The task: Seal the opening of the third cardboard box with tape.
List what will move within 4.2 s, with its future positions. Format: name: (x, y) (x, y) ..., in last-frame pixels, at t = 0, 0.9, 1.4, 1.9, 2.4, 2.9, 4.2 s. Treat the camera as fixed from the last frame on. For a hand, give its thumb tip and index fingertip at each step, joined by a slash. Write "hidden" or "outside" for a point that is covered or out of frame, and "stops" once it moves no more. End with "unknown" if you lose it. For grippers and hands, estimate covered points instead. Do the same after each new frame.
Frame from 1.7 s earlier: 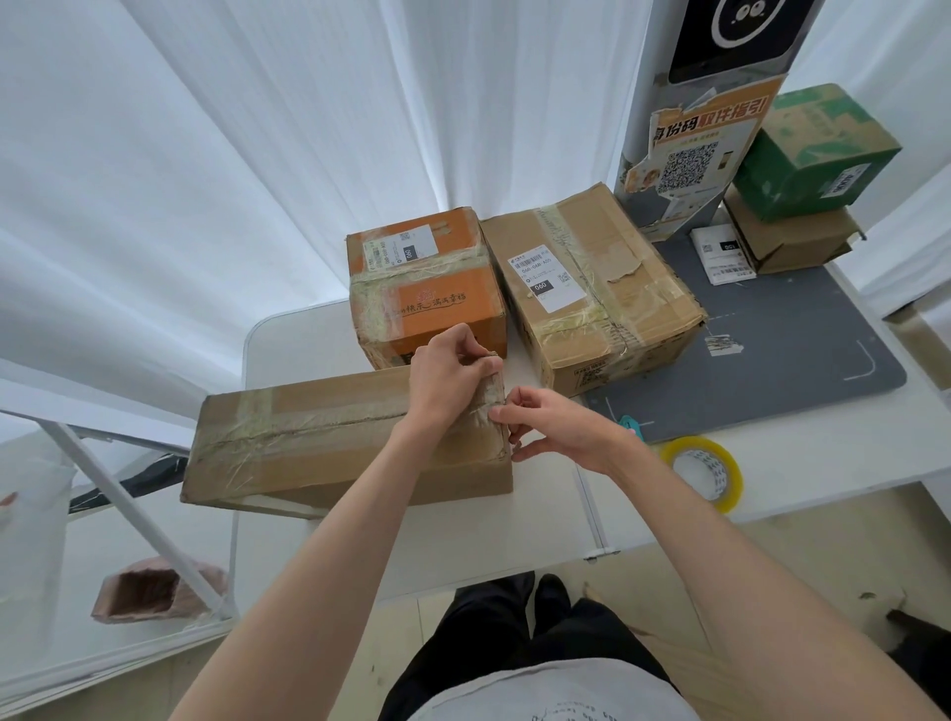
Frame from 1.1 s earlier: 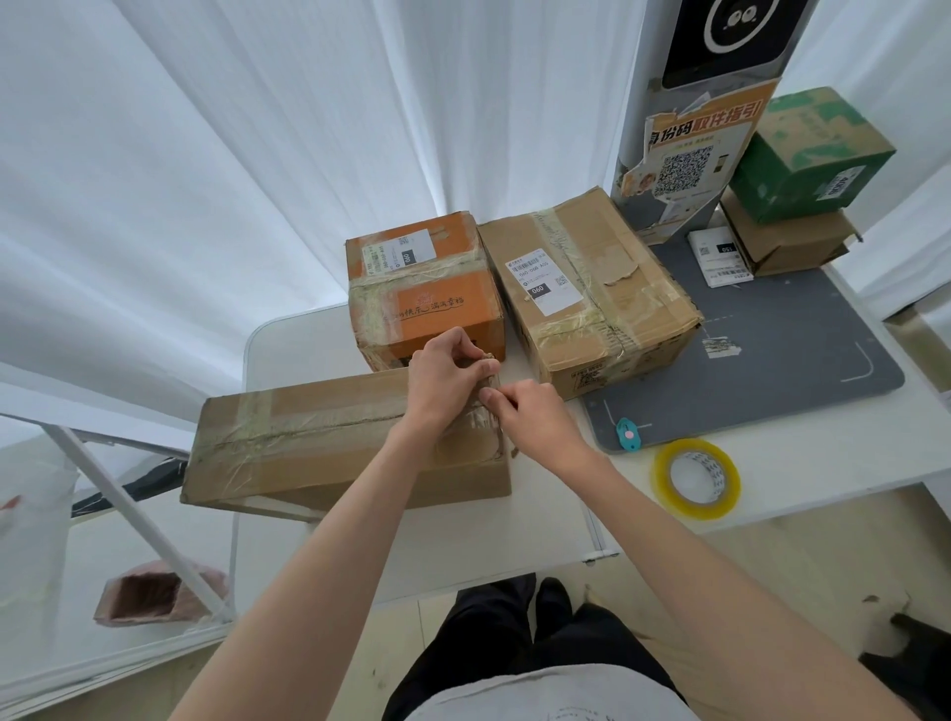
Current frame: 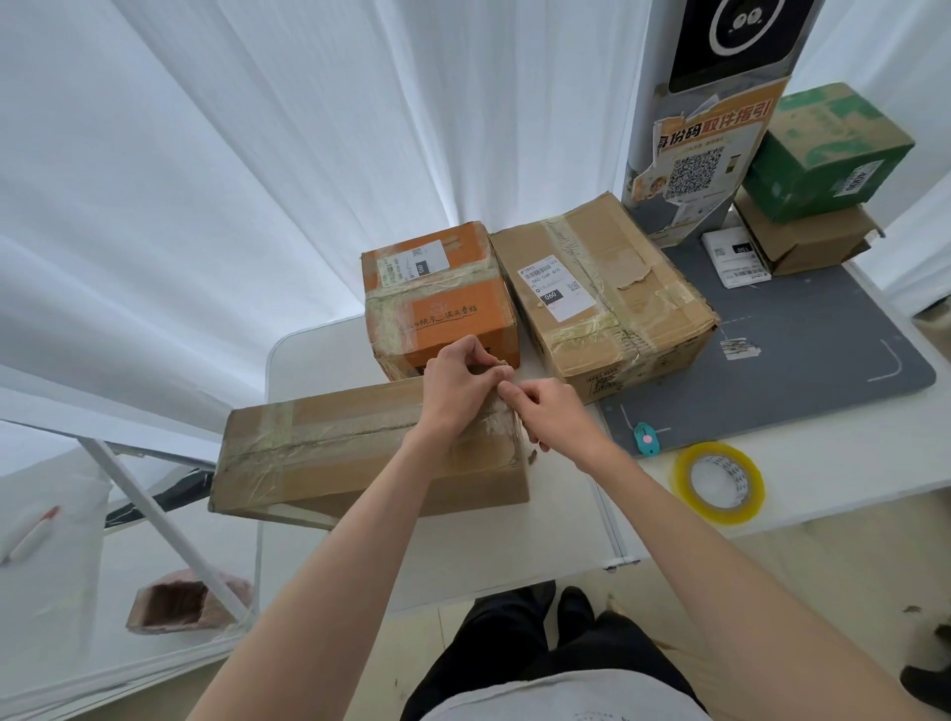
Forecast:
long brown cardboard box: (371, 450) (362, 451) (361, 452) (369, 457) (381, 451) (391, 453) (452, 499)
left hand: (508, 366)/(492, 370) (512, 368)/(491, 371) (353, 381)/(346, 362) (228, 439)/(224, 449) (240, 437)/(244, 462) (311, 473)/(244, 411) (481, 535)/(393, 468)
right hand: (500, 377)/(510, 416) (493, 417)/(514, 449) (488, 395)/(522, 415) (495, 398)/(508, 425) (502, 391)/(516, 423) (500, 394)/(533, 363) (469, 485)/(501, 420)

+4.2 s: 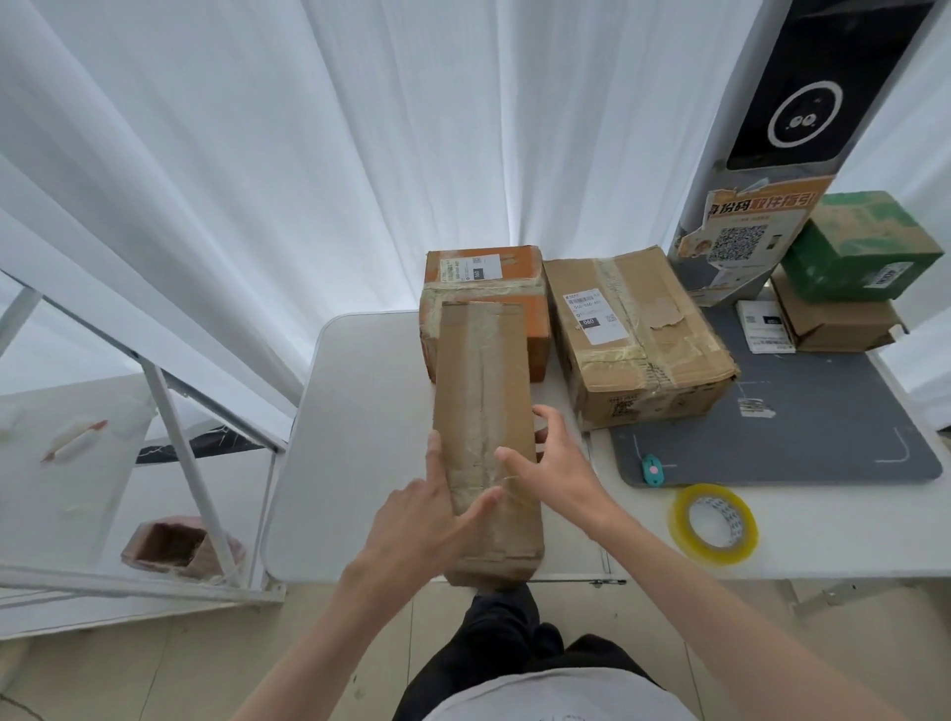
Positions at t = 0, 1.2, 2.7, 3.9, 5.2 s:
long brown cardboard box: (487, 439) (459, 417) stops
yellow tape roll: (713, 523) (715, 520) (614, 385) (608, 389) (567, 492)
left hand: (500, 485)/(434, 419) (549, 461)/(546, 353) (591, 297)/(580, 321) (605, 311)/(599, 312) (548, 384)/(542, 372)
right hand: (495, 447)/(531, 404) (713, 560)/(706, 540) (598, 433)/(619, 413) (597, 431)/(615, 417) (561, 482)/(559, 480)

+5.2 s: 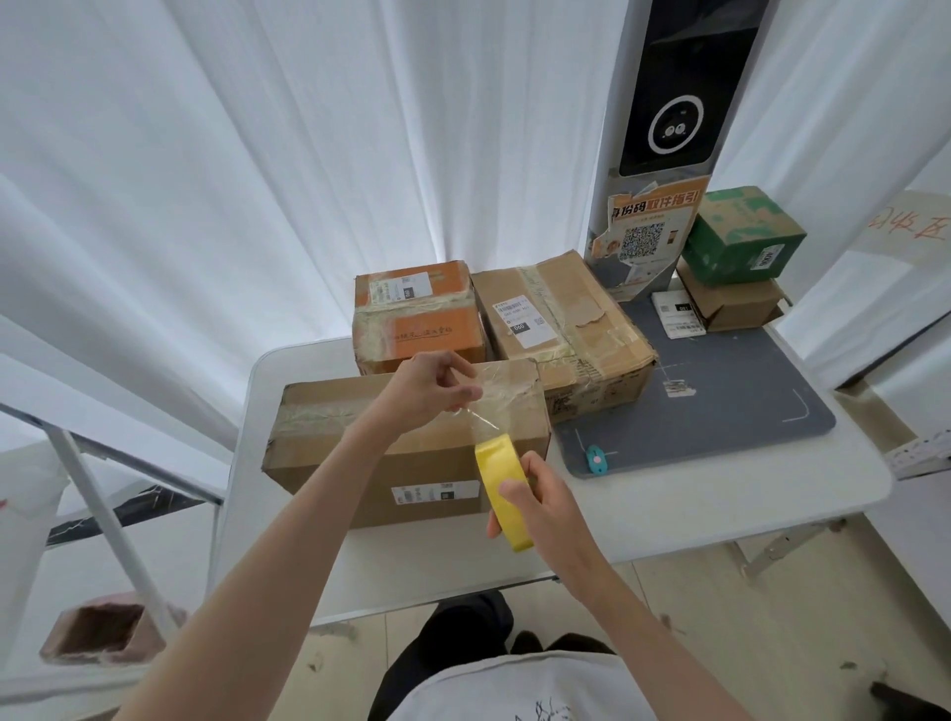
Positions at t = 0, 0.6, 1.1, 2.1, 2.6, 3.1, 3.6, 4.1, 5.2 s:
long brown cardboard box: (407, 442) (407, 442) (407, 442) (407, 442) (407, 442) (407, 442) (413, 442) (405, 458) (414, 556)
yellow tape roll: (507, 491) (505, 497) (503, 497) (509, 485) (503, 494) (503, 498) (506, 502) (520, 512) (355, 415)
left hand: (480, 390)/(473, 379) (487, 396)/(482, 403) (489, 395)/(488, 397) (495, 401)/(488, 396) (479, 430)/(496, 396) (473, 447)/(489, 399) (475, 463)/(494, 373) (481, 470)/(496, 382) (339, 442)/(334, 430)
right hand: (499, 481)/(499, 481) (498, 492)/(497, 493) (490, 483)/(491, 480) (493, 464)/(498, 467) (486, 475)/(486, 481) (492, 463)/(483, 482) (495, 468)/(488, 486) (507, 481)/(502, 499) (365, 421)/(368, 389)

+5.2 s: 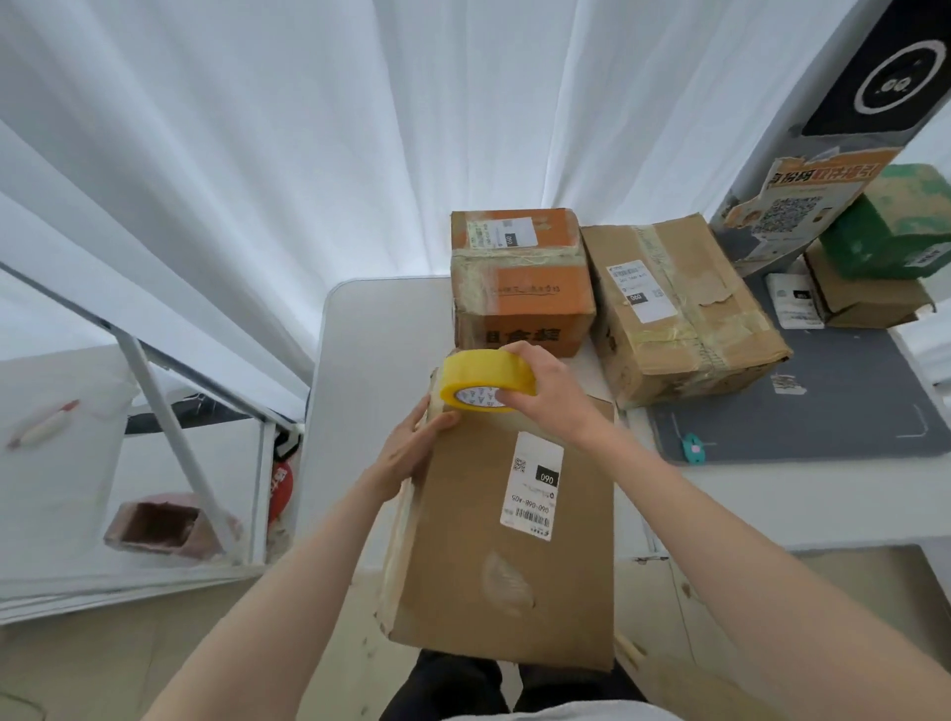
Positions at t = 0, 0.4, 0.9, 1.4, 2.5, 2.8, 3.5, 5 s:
long brown cardboard box: (502, 520) (513, 531) (514, 529) (515, 526) (518, 524) (518, 523) stops
yellow tape roll: (486, 382) (458, 406) (464, 408) (558, 428) (555, 428) (558, 428) (562, 431) (577, 432)
left hand: (460, 406)/(440, 387) (459, 449)/(455, 431) (464, 447)/(460, 427) (464, 445)/(438, 409) (466, 454)/(475, 417) (488, 458)/(478, 414) (508, 473)/(493, 423) (568, 488)/(537, 426)
right hand: (498, 391)/(500, 355) (461, 415)/(466, 381) (485, 424)/(485, 398) (581, 438)/(576, 410) (580, 436)/(580, 406) (574, 439)/(584, 401) (583, 435)/(587, 421) (585, 440)/(600, 434)

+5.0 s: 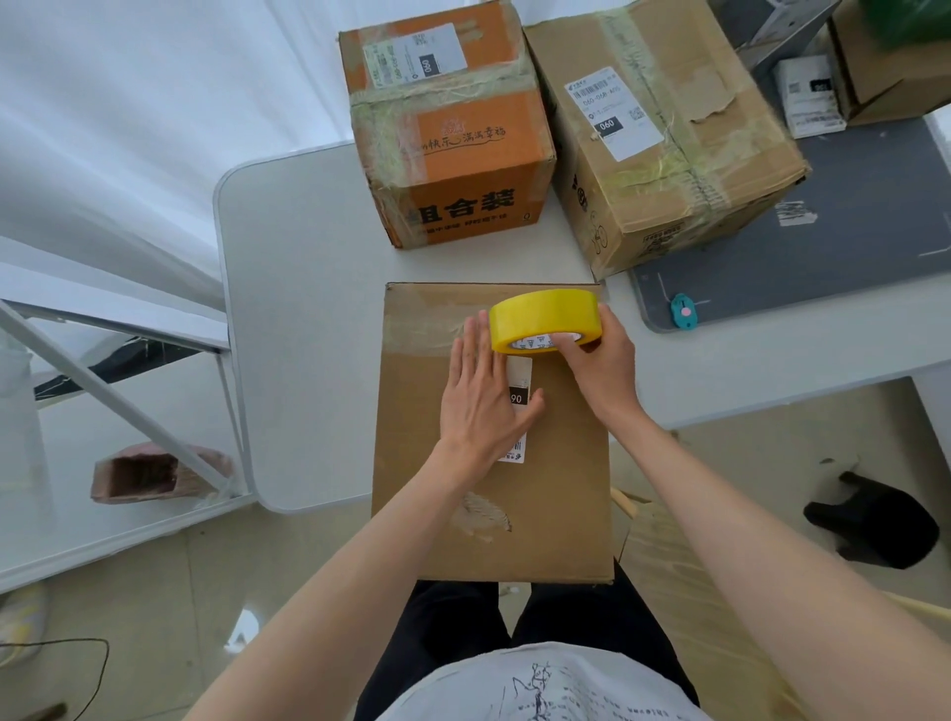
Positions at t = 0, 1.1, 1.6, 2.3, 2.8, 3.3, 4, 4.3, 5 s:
yellow tape roll: (545, 321) (611, 319) (598, 319) (630, 317) (617, 322) (622, 323) (659, 348) (641, 348) (650, 348)
left hand: (541, 388)/(496, 322) (578, 415)/(524, 323) (593, 398)/(548, 325) (599, 401)/(545, 320) (595, 393)/(557, 321) (615, 408)/(563, 330) (615, 399)/(586, 326) (508, 383)/(435, 353) (467, 398)/(390, 367)
right hand: (555, 330)/(573, 318) (628, 311)/(643, 297) (601, 322)/(613, 309) (628, 319)/(642, 297) (626, 320)/(631, 304) (633, 326)/(635, 309) (669, 355)/(673, 341) (657, 360)/(655, 348) (599, 394)/(576, 400)

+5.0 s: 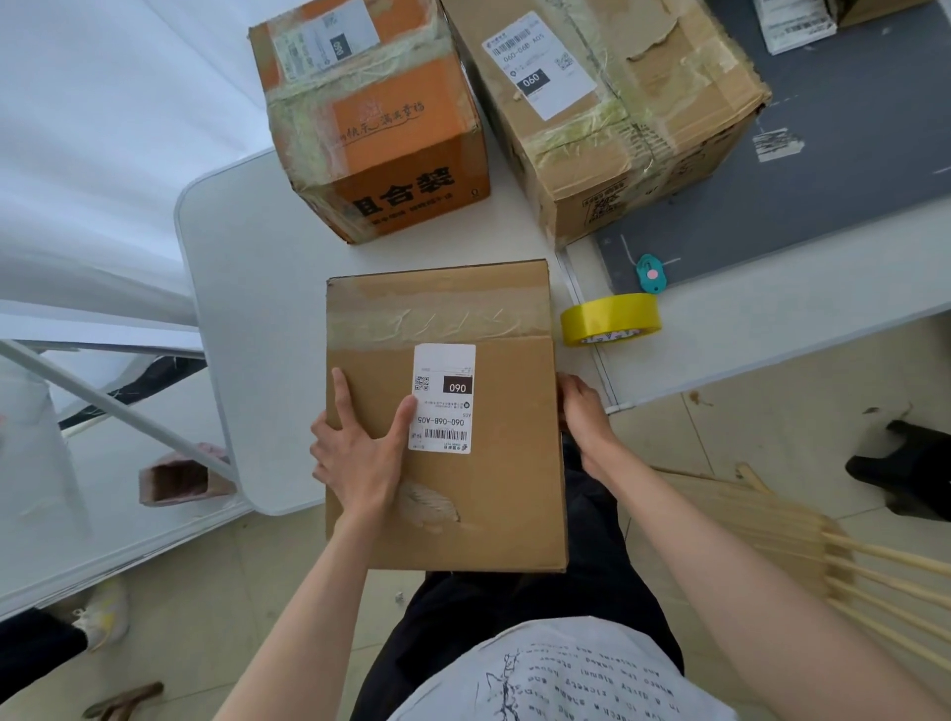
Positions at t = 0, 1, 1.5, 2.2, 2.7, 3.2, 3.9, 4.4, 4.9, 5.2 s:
long brown cardboard box: (444, 418) (459, 380) (386, 402) (293, 433) (294, 421) (297, 420) (329, 404) (312, 405) (278, 422) (277, 422)
yellow tape roll: (611, 320) (609, 204) (462, 167) (324, 198) (459, 156) (459, 189) (466, 226) (465, 222) (467, 211) (471, 210)
left hand: (409, 395)/(332, 370) (390, 371)/(352, 354) (337, 245)/(280, 184) (330, 296)/(242, 234) (332, 294)/(212, 224) (335, 303)/(260, 229) (319, 183)/(304, 180) (287, 272)/(257, 208) (370, 605)/(341, 458) (374, 590)/(342, 474)
right hand: (560, 374)/(540, 382) (533, 313)/(559, 300) (423, 303)/(492, 229) (299, 221)/(298, 181) (447, 152)/(400, 85) (466, 188)/(433, 140) (476, 228)/(464, 196) (472, 226)/(467, 194) (471, 225)/(475, 196) (473, 229)/(477, 199)

